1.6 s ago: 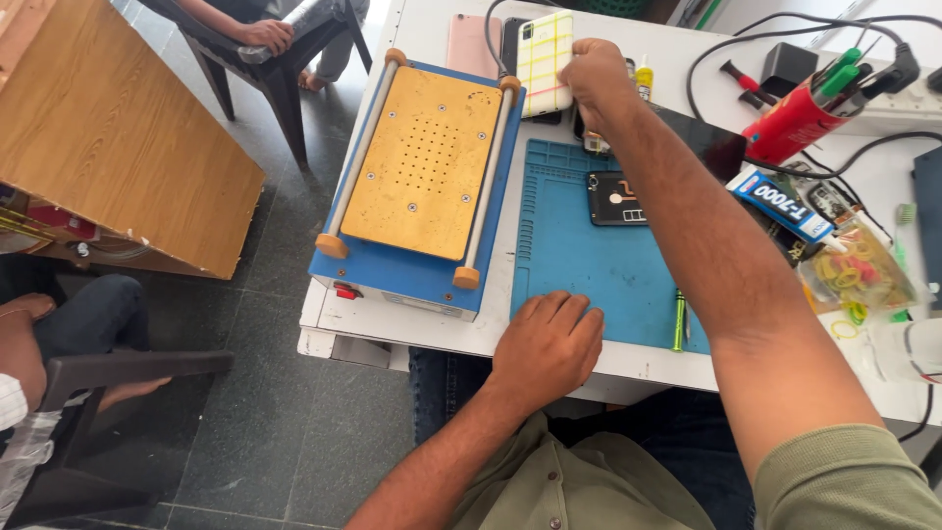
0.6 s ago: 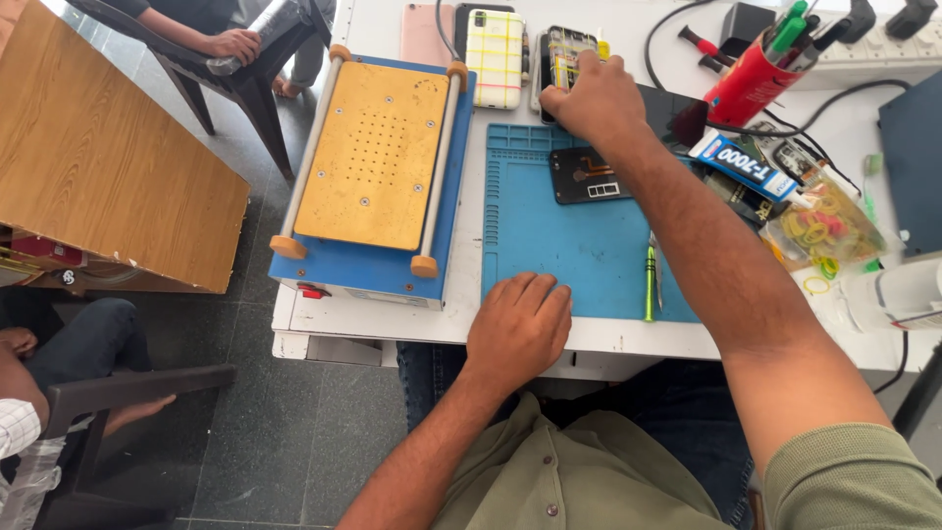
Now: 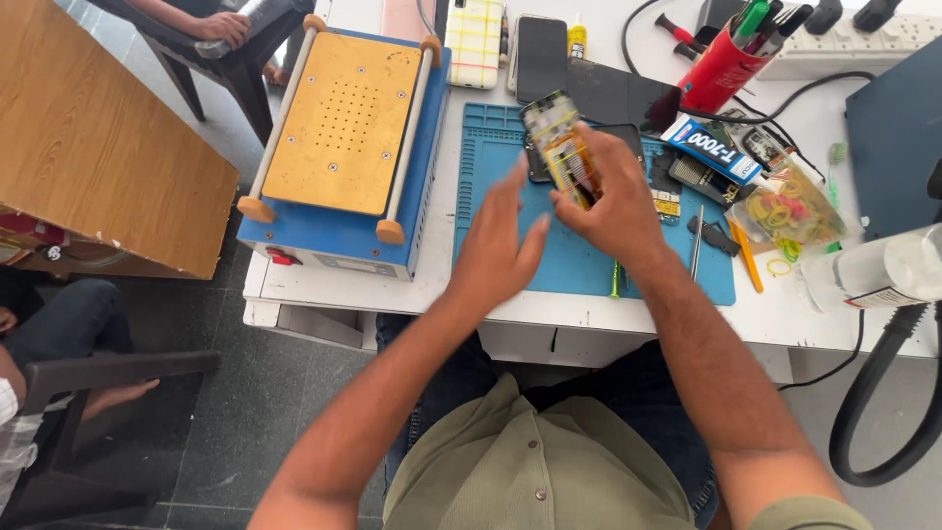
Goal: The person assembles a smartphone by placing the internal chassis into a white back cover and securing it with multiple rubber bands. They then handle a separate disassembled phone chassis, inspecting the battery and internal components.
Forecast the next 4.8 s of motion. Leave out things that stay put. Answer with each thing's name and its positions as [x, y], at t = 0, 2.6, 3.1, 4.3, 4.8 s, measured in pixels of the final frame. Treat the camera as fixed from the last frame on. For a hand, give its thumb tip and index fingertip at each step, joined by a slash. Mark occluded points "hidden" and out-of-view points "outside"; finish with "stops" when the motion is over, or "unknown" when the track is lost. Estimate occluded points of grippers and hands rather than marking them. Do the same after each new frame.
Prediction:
phone chassis with exposed battery: [564, 149] [570, 136] [563, 153] [621, 165] [668, 154]
yellow rubber band: hidden [602, 111] [602, 111] [650, 140] [663, 134]
left hand: [542, 220]/[522, 163] [546, 109]/[623, 107] [549, 107]/[630, 115] [622, 151]/[638, 186] [606, 135]/[640, 169]

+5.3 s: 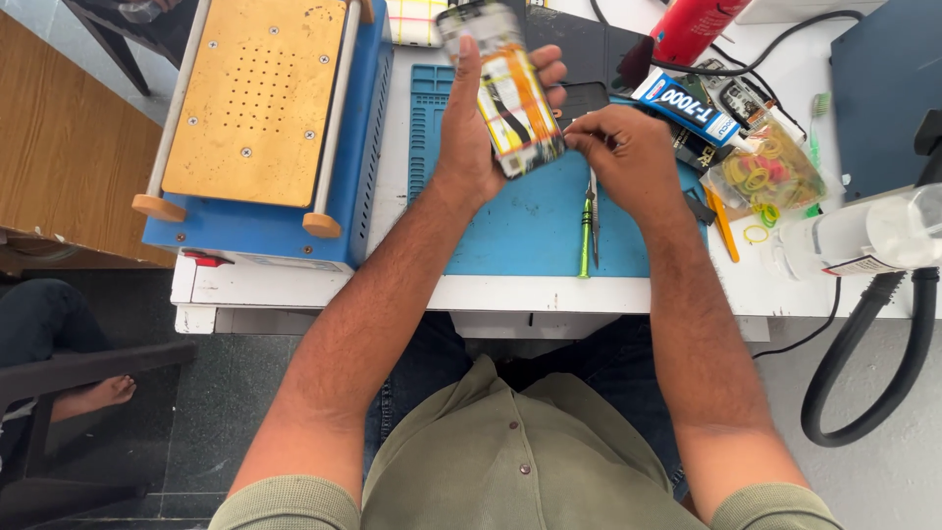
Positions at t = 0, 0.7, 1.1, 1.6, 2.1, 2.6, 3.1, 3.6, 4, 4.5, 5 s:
phone chassis with exposed battery: [503, 88] [577, 72] [560, 176] [555, 162] [554, 187] [553, 143] [517, 93] [561, 129] [555, 130] [570, 159] [567, 134]
yellow rubber band: [567, 137] [550, 167] hidden hidden hidden hidden hidden hidden hidden hidden hidden
red rubber band: hidden hidden hidden [581, 109] [594, 119] [638, 95] [564, 141] hidden hidden hidden hidden
red rubber band: hidden hidden hidden hidden hidden hidden [518, 122] [569, 118] [574, 127] [630, 85] [668, 81]
left hand: [458, 44]/[545, 46] [547, 134]/[576, 60] [543, 86]/[613, 137] [556, 94]/[600, 136] [581, 125]/[599, 162] [534, 71]/[602, 89] [479, 56]/[542, 55] [543, 83]/[590, 115] [546, 85]/[583, 115] [581, 113]/[602, 142] [551, 80]/[602, 102]
right hand: [569, 139]/[574, 130] [641, 87]/[630, 61] [607, 111]/[593, 90] [591, 110]/[599, 114] [616, 116]/[615, 130] [647, 84]/[644, 92] [563, 149]/[568, 137] [577, 119]/[581, 108] [585, 144]/[590, 145] [673, 83]/[654, 91] [701, 72]/[684, 69]

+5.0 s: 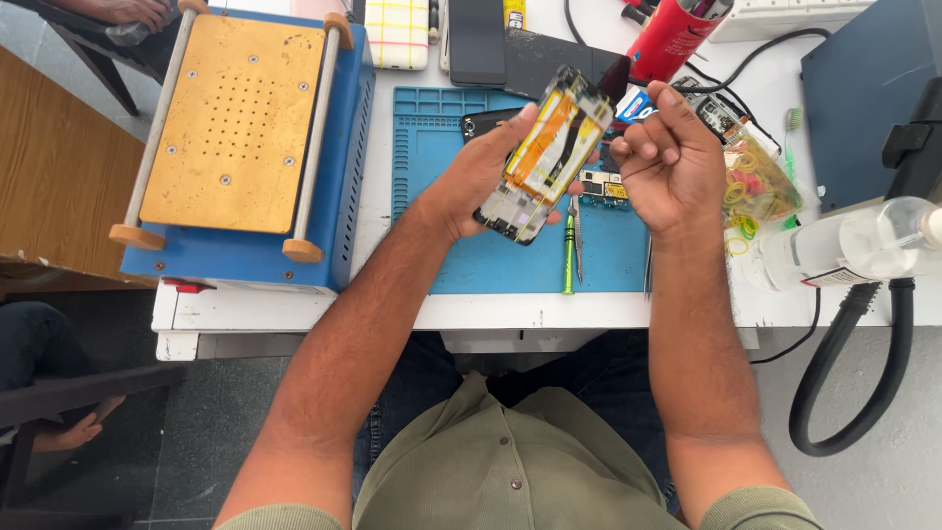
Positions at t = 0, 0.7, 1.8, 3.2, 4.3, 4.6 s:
phone chassis with exposed battery: [545, 156] [554, 225] [531, 150] [549, 237] [540, 159] [544, 182]
red rubber band: [640, 103] [587, 138] hidden hidden hidden hidden
yellow rubber band: hidden hidden hidden hidden [570, 162] [617, 152]
left hand: [525, 105]/[577, 124] [561, 175]/[593, 197] [506, 101]/[555, 118] [572, 190]/[582, 237] [527, 114]/[568, 133] [546, 139]/[574, 177]
right hand: [672, 94]/[655, 92] [607, 130]/[608, 105] [542, 156]/[548, 157] [609, 152]/[602, 150] [624, 153]/[622, 152] [686, 101]/[678, 130]

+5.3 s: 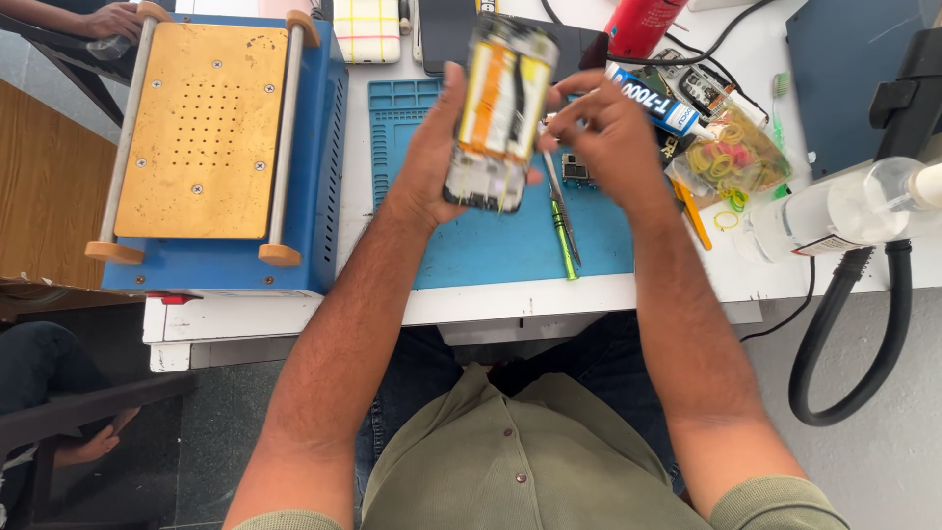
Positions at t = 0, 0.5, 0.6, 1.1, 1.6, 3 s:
phone chassis with exposed battery: [500, 115] [469, 91] [473, 93] [471, 94] [474, 101] [464, 77]
yellow rubber band: [546, 125] [518, 177] stops
yellow rubber band: hidden [500, 81] [500, 81] [507, 96] [522, 73] [502, 186]
left hand: [450, 72]/[528, 84] [467, 83]/[485, 54] [478, 92]/[486, 54] [494, 95]/[499, 67] [495, 104]/[505, 79] [433, 71]/[464, 46]
right hand: [552, 122]/[560, 92] [533, 132]/[536, 124] [540, 119]/[546, 115] [519, 144]/[529, 147] [566, 113]/[568, 122] [546, 112]/[524, 128]

